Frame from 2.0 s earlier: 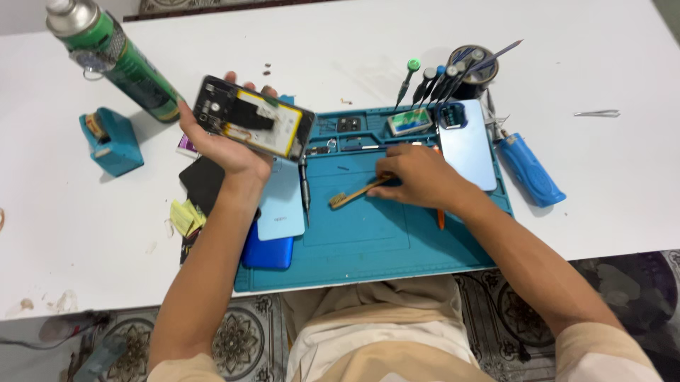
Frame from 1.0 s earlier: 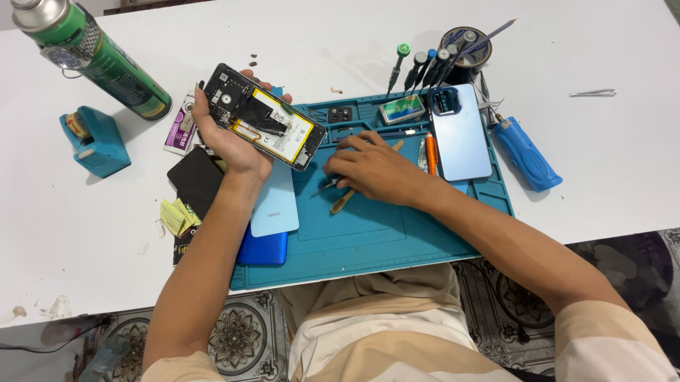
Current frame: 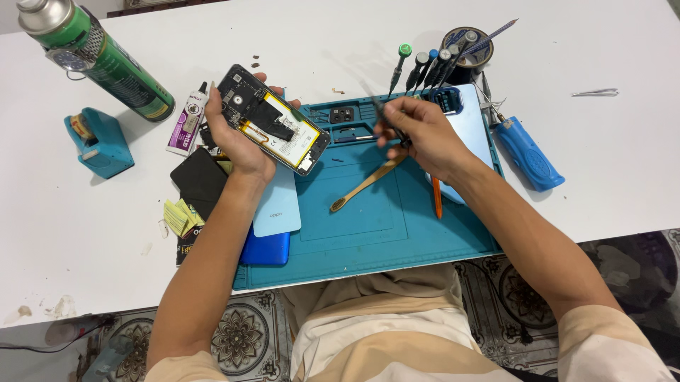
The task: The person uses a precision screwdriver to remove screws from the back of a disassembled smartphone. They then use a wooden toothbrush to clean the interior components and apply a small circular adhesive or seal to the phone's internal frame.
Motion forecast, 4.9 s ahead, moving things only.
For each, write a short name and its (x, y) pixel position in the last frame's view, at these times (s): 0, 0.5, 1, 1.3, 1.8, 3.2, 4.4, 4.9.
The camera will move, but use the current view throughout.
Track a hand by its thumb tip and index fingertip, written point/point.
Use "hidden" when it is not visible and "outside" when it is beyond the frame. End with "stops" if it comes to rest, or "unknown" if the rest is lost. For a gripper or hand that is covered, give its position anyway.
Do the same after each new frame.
opened smartphone with exposed battery: (272, 120) (276, 121) (288, 127) (284, 128) (288, 128) stops
dark gray precision screwdriver: (387, 120) (391, 125) (375, 135) (374, 152) (372, 155) (375, 148) (369, 158) (368, 159)
left hand: (202, 80)/(265, 65) (207, 79)/(270, 68) (256, 79)/(298, 78) (260, 78)/(294, 76) (274, 84)/(298, 79) (286, 87)/(304, 82) (312, 101)/(310, 81) (317, 108)/(314, 83)
right hand: (380, 99)/(373, 116) (390, 100)/(376, 94) (361, 140)/(355, 131) (358, 156)/(352, 146) (354, 158)/(348, 147) (362, 156)/(362, 145) (350, 170)/(348, 155) (350, 169)/(356, 156)

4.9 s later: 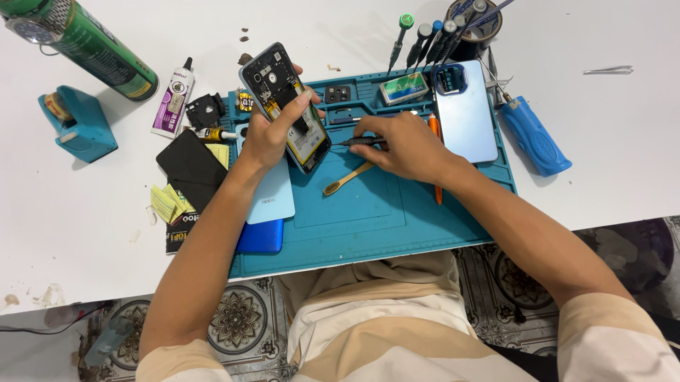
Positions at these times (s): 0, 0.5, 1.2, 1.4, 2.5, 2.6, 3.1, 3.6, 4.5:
opened smartphone with exposed battery: (286, 108) (285, 109) (287, 108) (289, 108) (288, 108) (288, 111) (313, 139) stops
left hand: (311, 87)/(309, 60) (311, 90)/(307, 63) (315, 87)/(309, 61) (317, 87)/(311, 60) (316, 89)/(309, 64) (311, 86)/(312, 67) (309, 95)/(348, 105) (294, 86)/(344, 101) (295, 86)/(345, 100)
right hand: (347, 152)/(353, 139) (349, 151)/(358, 119) (362, 149)/(368, 135) (357, 151)/(364, 137) (357, 145)/(368, 137) (361, 145)/(372, 140) stops

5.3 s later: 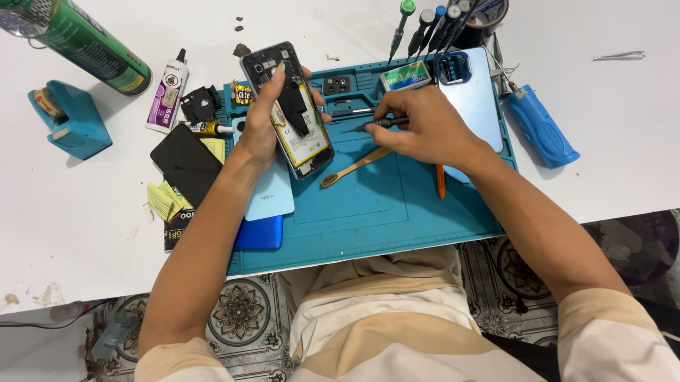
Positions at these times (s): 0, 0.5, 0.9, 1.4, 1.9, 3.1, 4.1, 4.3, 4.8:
opened smartphone with exposed battery: (288, 110) (286, 106) (287, 106) (289, 107) (290, 106) (291, 106) (294, 117) (301, 127) (309, 136)
dark gray precision screwdriver: (384, 124) (368, 133) (368, 135) (368, 136) (369, 135) (369, 133) (377, 132) stops
left hand: (281, 63)/(315, 68) (296, 68)/(312, 63) (298, 69)/(313, 62) (305, 75)/(315, 61) (308, 74)/(316, 62) (310, 71)/(318, 61) (298, 74)/(326, 78) (295, 78)/(337, 88) (302, 86)/(352, 105)
right hand: (367, 130)/(377, 124) (363, 142)/(365, 132) (360, 143)/(364, 134) (359, 153)/(368, 112) (376, 149)/(371, 110) (365, 144)/(367, 131) (369, 138)/(377, 133) (367, 142)/(375, 137) (366, 147)/(374, 141)

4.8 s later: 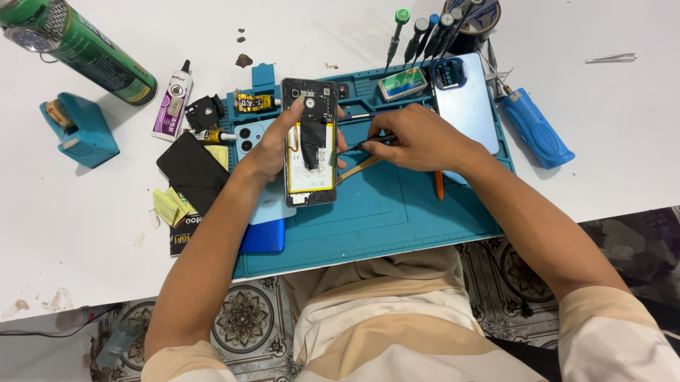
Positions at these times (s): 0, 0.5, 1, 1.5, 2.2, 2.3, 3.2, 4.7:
opened smartphone with exposed battery: (310, 141) (304, 137) (312, 142) (312, 143) (312, 144) (317, 148) (282, 111) (288, 110)
dark gray precision screwdriver: (376, 141) (378, 140) (377, 142) (378, 139) (380, 139) (380, 141) (369, 134) (357, 151)
left hand: (303, 93)/(352, 110) (287, 85)/(344, 99) (306, 94)/(352, 114) (305, 97)/(352, 113) (309, 106)/(349, 114) (314, 113)/(353, 119) (284, 68)/(305, 67) (304, 80)/(313, 67)
right hand: (366, 151)/(374, 146) (367, 148)/(377, 145) (363, 147)/(378, 149) (365, 143)/(380, 143) (370, 144)/(386, 144) (367, 144)/(383, 144) (366, 144)/(367, 134) (357, 162)/(351, 142)

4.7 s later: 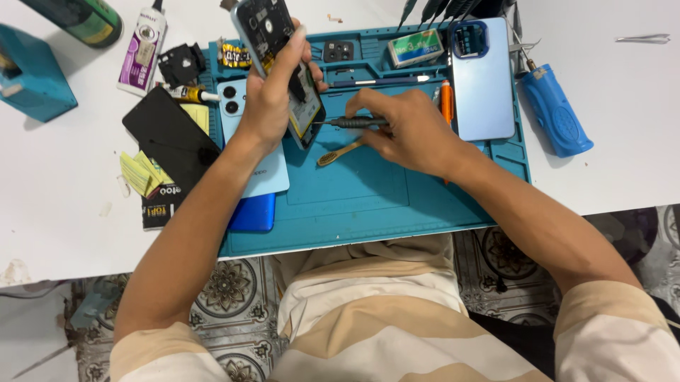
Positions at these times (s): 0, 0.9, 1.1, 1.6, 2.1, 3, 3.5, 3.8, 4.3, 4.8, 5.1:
opened smartphone with exposed battery: (280, 70) (270, 68) (270, 68) (271, 68) (270, 69) (283, 68) (272, 69) (272, 68) (285, 77) (286, 80) (292, 81)
dark gray precision screwdriver: (355, 123) (352, 116) (351, 116) (352, 112) (350, 113) (359, 113) (352, 117) (361, 105) (367, 109) (364, 121) (356, 134)
left hand: (301, 35)/(312, 20) (287, 23)/(302, 31) (286, 22)/(303, 43) (288, 22)/(305, 52) (285, 21)/(304, 51) (304, 20)/(306, 14) (291, 28)/(297, 23) (290, 26)/(297, 26) (277, 31)/(296, 42) (283, 51)/(292, 34) (282, 67)/(296, 28)
right hand: (354, 135)/(350, 112) (354, 135)/(356, 100) (354, 132)/(354, 111) (351, 124)/(354, 111) (349, 123)/(352, 113) (356, 138)/(358, 77) (361, 129)/(348, 98) (354, 116)/(357, 102) (341, 130)/(338, 110) (337, 128)/(331, 120) (335, 139)/(334, 123)

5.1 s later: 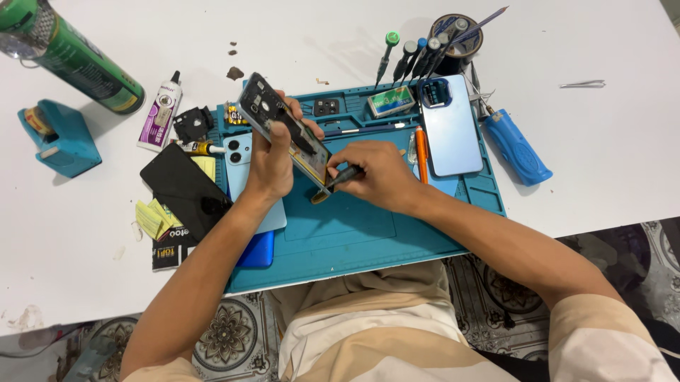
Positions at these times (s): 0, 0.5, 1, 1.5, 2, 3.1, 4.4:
opened smartphone with exposed battery: (287, 132) (295, 131) (281, 121) (258, 120) (267, 122) stops
dark gray precision screwdriver: (346, 174) (348, 174) (354, 158) (335, 167) (344, 164) (341, 146) (341, 171)
left hand: (278, 121)/(290, 89) (287, 123)/(301, 86) (266, 98)/(283, 74) (220, 71)/(260, 77) (244, 76)/(277, 79) (257, 79)/(286, 75) (254, 80)/(289, 78)
right hand: (328, 180)/(326, 165) (328, 186)/(329, 169) (329, 168)/(328, 159) (327, 175)/(327, 162) (331, 175)/(325, 162) (338, 153)/(334, 147) (331, 183)/(332, 167)

